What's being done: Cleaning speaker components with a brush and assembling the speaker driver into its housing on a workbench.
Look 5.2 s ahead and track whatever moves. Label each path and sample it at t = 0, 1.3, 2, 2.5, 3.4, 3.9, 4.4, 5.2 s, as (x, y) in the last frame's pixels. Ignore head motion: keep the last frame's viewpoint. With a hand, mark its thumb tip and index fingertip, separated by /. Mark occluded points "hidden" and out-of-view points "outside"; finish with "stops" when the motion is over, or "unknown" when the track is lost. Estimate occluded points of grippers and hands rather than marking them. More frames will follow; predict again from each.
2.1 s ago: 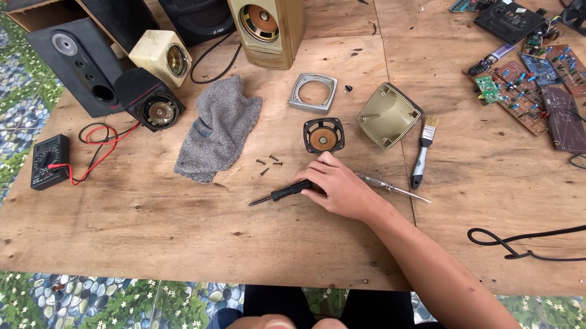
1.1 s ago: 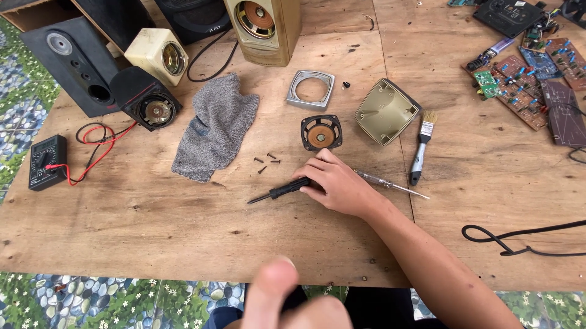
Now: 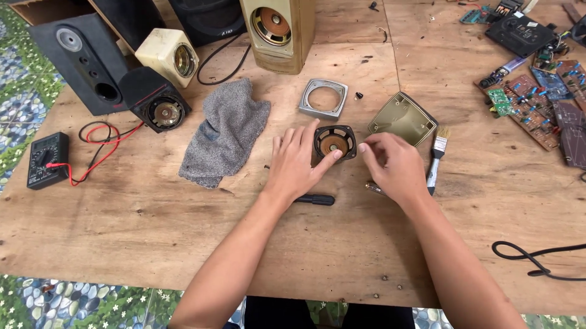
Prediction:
small black speaker driver with orange cone: (334, 143) (333, 154) (331, 152) (340, 162) (341, 167) stops
olive-gold plastic speaker housing: (403, 122) (406, 118) (359, 153) (348, 163) (347, 167) stops
left hand: (338, 154)/(317, 121) (346, 177)/(329, 132) (347, 179)/(329, 124) (348, 188)/(342, 127) (351, 194)/(348, 131) (339, 193)/(346, 129) stops
right hand: (364, 147)/(365, 144) (382, 149)/(431, 93) (351, 190)/(373, 117) (346, 204)/(362, 122) (348, 204)/(362, 116) (347, 207)/(362, 118) stops

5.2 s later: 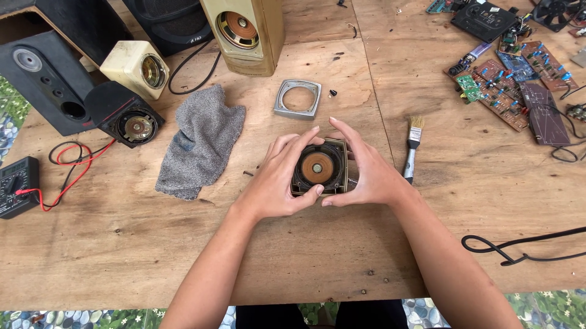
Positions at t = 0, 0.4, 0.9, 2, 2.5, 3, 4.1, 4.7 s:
left hand: (318, 192)/(318, 128) (317, 190)/(317, 128) (321, 192)/(319, 128) (323, 195)/(321, 132) (324, 195)/(319, 130) (323, 197)/(322, 133) (321, 199)/(323, 136) (318, 200)/(324, 140)
right hand: (324, 209)/(330, 118) (323, 208)/(329, 117) (326, 206)/(331, 116) (325, 209)/(330, 121) (325, 207)/(330, 121) (326, 209)/(330, 124) (321, 198)/(320, 131) (332, 177)/(327, 123)

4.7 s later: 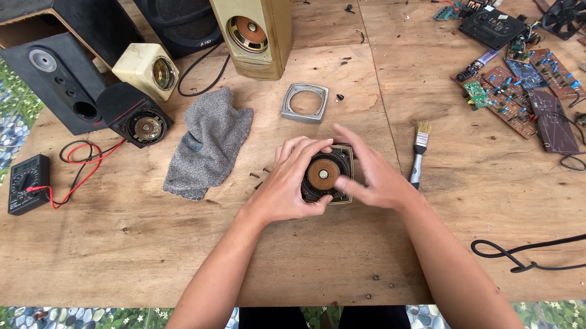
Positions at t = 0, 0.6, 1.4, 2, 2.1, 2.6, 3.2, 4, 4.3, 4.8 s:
right hand: (339, 181)/(335, 127) (356, 148)/(349, 144) (349, 147)/(346, 147) (352, 146)/(349, 150) (351, 147)/(349, 152) (350, 147)/(349, 151) (351, 149)/(347, 153) (351, 152)/(348, 157) (352, 153)/(351, 156) (342, 157)/(344, 147)

